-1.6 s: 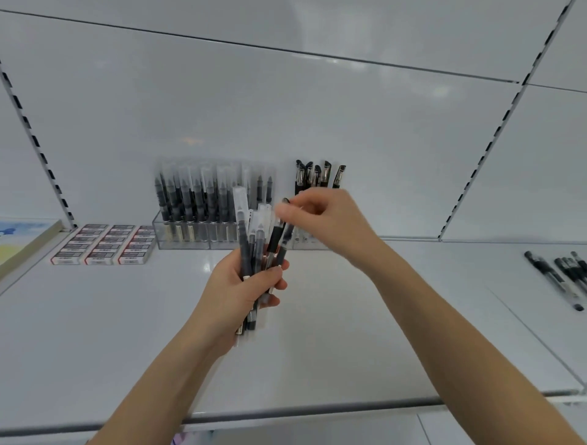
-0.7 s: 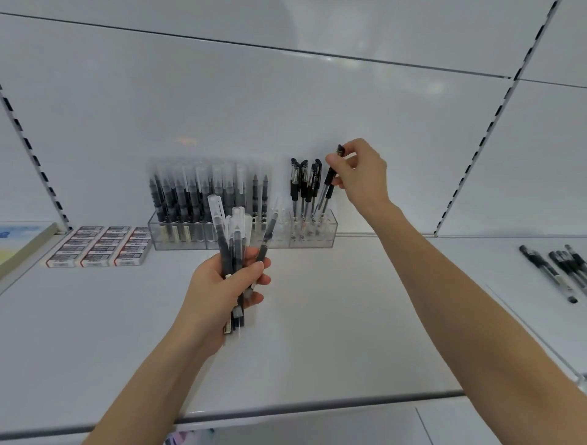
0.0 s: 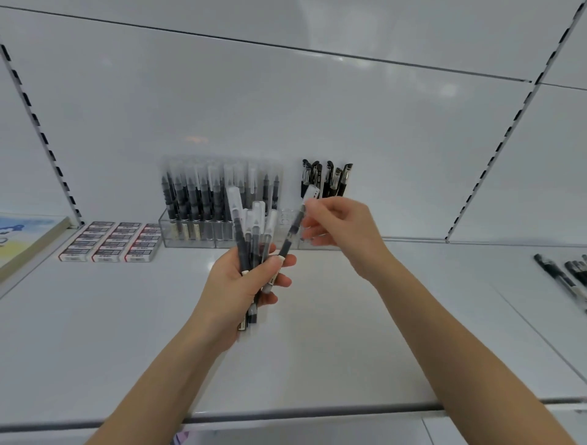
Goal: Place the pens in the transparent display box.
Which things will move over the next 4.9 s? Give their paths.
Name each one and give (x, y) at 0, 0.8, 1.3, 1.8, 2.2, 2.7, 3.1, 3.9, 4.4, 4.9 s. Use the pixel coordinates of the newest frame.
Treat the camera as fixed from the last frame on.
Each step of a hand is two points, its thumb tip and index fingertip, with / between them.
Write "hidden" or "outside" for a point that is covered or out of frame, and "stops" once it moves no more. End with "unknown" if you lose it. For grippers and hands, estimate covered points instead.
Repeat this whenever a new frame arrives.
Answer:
bunch of pens: (250, 260) (212, 254) (214, 252) (231, 250) (217, 253) (209, 252) (210, 250) (219, 252) (199, 253) (194, 247)
clear-capped pen: (291, 236) (289, 180) (284, 202) (282, 198) hidden hidden hidden hidden hidden hidden
clear-capped pen: (265, 252) (234, 263) (236, 259) (260, 259) (304, 197) (299, 174) (296, 194) hidden hidden hidden
clear-capped pen: hidden (221, 240) (221, 239) (242, 239) (232, 241) (224, 240) (228, 247) (255, 242) (270, 186) (266, 206)
clear-capped pen: (240, 239) (191, 232) (193, 231) (214, 229) (199, 235) (188, 233) (189, 231) (209, 229) (191, 235) (182, 233)
clear-capped pen: hidden hidden hidden hidden hidden hidden hidden (227, 266) (204, 261) (209, 254)
left hand: (279, 255)/(279, 247) (235, 245)/(239, 243) (236, 246)/(240, 239) (258, 244)/(262, 234) (239, 244)/(243, 241) (230, 243)/(236, 238) (234, 243)/(235, 239) (247, 244)/(254, 242) (215, 247)/(225, 238) (216, 242)/(217, 243)
right hand: (307, 201)/(304, 213) (292, 150)/(293, 158) (283, 179)/(293, 193) (271, 208)/(271, 204) (321, 160)/(322, 146) (307, 138)/(302, 125) (304, 158)/(300, 151) (264, 202)/(266, 198) (279, 147)/(284, 146) (266, 171)/(275, 169)

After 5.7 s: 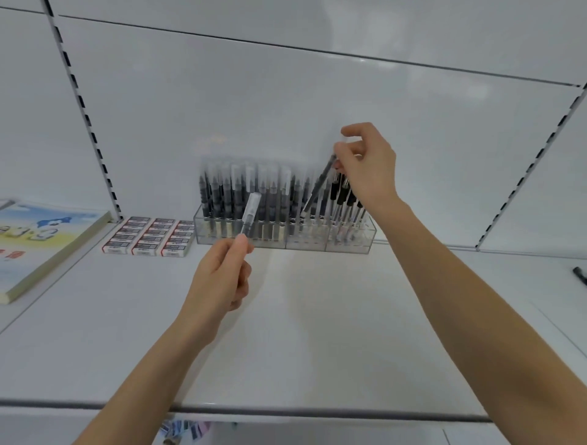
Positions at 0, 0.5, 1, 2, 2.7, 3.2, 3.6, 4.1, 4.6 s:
clear-capped pen: (321, 181) (307, 201) hidden hidden hidden hidden hidden hidden hidden
clear-capped pen: (245, 234) (240, 241) (285, 241) (327, 183) (323, 207) hidden hidden hidden hidden
bunch of mixed pens: (581, 275) (581, 275) (581, 275) (581, 275) (581, 275) (581, 275) (581, 275) (581, 275) outside
left hand: (243, 235)/(254, 252) (234, 252)/(252, 249) (286, 253)/(289, 239) (280, 289)/(268, 279) (286, 294)/(274, 284) (466, 396)/(426, 371) outside outside outside
right hand: (342, 143)/(340, 133) (311, 169)/(307, 163) (297, 204)/(299, 208) (341, 154)/(335, 156) (354, 235)/(354, 224) outside outside outside outside

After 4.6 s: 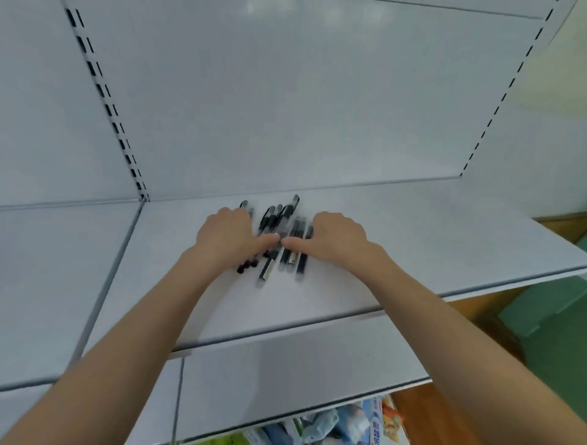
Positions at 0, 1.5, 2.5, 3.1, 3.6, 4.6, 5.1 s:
bunch of mixed pens: (275, 239) (218, 246) outside outside outside outside outside
clear-capped pen: hidden (267, 250) outside outside outside hidden hidden
clear-capped pen: hidden (249, 225) hidden outside outside outside outside
left hand: (279, 233)/(240, 239) (261, 246)/(258, 243) unknown
right hand: (284, 236)/(320, 240) (248, 241)/(252, 242) outside outside outside outside outside

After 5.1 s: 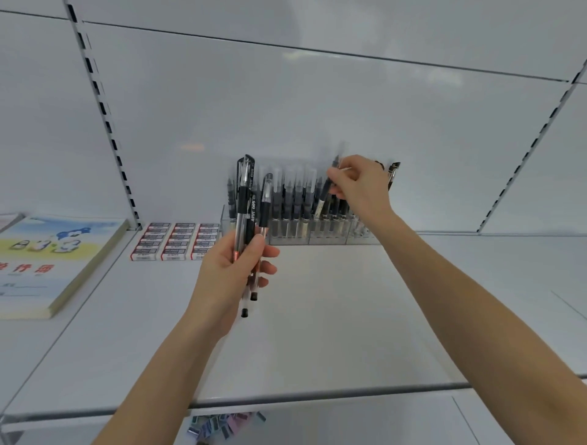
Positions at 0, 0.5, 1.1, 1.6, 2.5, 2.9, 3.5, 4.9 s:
bunch of mixed pens: (249, 234) (253, 235) (303, 236) (338, 229) (366, 221) (330, 214) (345, 220) hidden
clear-capped pen: (327, 185) (318, 205) hidden hidden hidden hidden hidden hidden
black-capped gel pen: (261, 236) (271, 241) (366, 215) (400, 183) (418, 191) hidden hidden hidden
black-capped gel pen: hidden hidden (304, 257) (338, 243) (378, 235) (392, 170) (365, 199) (362, 204)
black-capped gel pen: hidden hidden hidden hidden hidden hidden (346, 219) (370, 202)
black-capped gel pen: hidden hidden hidden hidden hidden hidden (342, 220) (355, 227)
left hand: (260, 233)/(269, 232) (268, 235)/(274, 243) (314, 239)/(325, 245) (351, 235)/(353, 237) (379, 232)/(385, 226) (342, 224)/(343, 236) (350, 235)/(350, 250) (353, 244)/(355, 233)
right hand: (332, 169)/(333, 174) (316, 193)/(319, 197) (383, 193)/(383, 199) (409, 166)/(406, 163) (389, 205)/(392, 205) (400, 151)/(411, 149) (364, 184)/(374, 186) (379, 189)/(380, 189)

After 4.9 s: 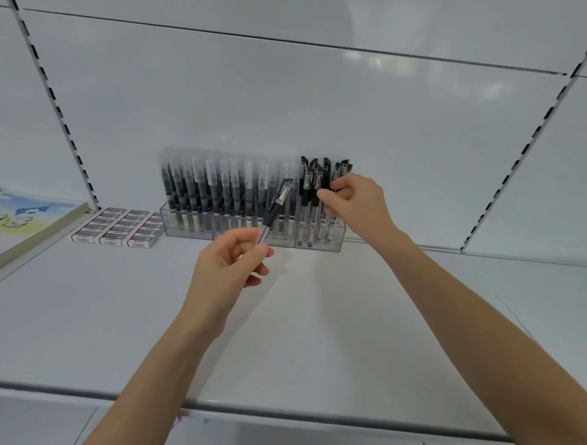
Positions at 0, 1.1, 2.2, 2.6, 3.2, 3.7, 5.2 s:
black-capped gel pen: (267, 227) (330, 205) hidden hidden hidden hidden hidden
left hand: (264, 245)/(265, 233) (296, 296)/(286, 267) outside/(550, 361) outside outside outside outside
right hand: (320, 189)/(325, 190) (330, 187)/(331, 188) outside outside outside outside outside

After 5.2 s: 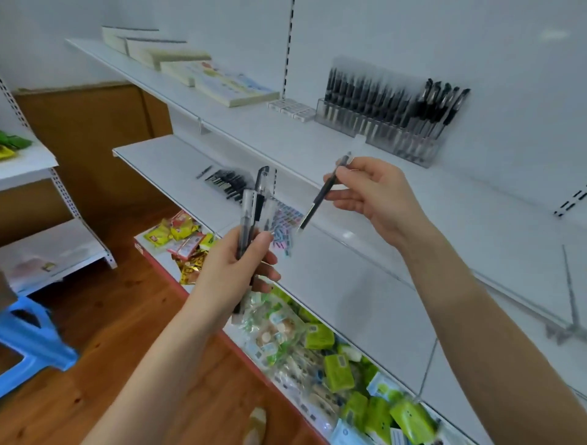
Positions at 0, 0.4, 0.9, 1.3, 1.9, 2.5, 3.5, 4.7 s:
small bunch of pens: (253, 234) (267, 152) (300, 119) (315, 111) (328, 112) (333, 115) (347, 119) hidden
clear-capped pen: (324, 192) (385, 104) (408, 90) (393, 108) hidden hidden hidden hidden
clear-capped pen: hidden hidden hidden (309, 99) (321, 103) (402, 87) (377, 81) hidden
clear-capped pen: hidden hidden hidden (302, 104) (314, 106) (320, 113) (338, 115) (407, 109)
black-capped gel pen: hidden hidden hidden hidden (330, 91) (336, 99) (348, 99) (335, 114)
left hand: (269, 231)/(274, 239) (279, 138)/(282, 150) (306, 99)/(310, 112) (318, 101)/(320, 103) (332, 101)/(333, 104) (336, 100)/(334, 119) (346, 108)/(348, 112) (327, 119)/(336, 121)
right hand: (336, 170)/(334, 166) (394, 84)/(398, 84) (418, 77)/(420, 74) (400, 89)/(404, 91) (377, 84)/(373, 88) (426, 62)/(428, 65) (359, 95)/(356, 96) (420, 88)/(418, 95)

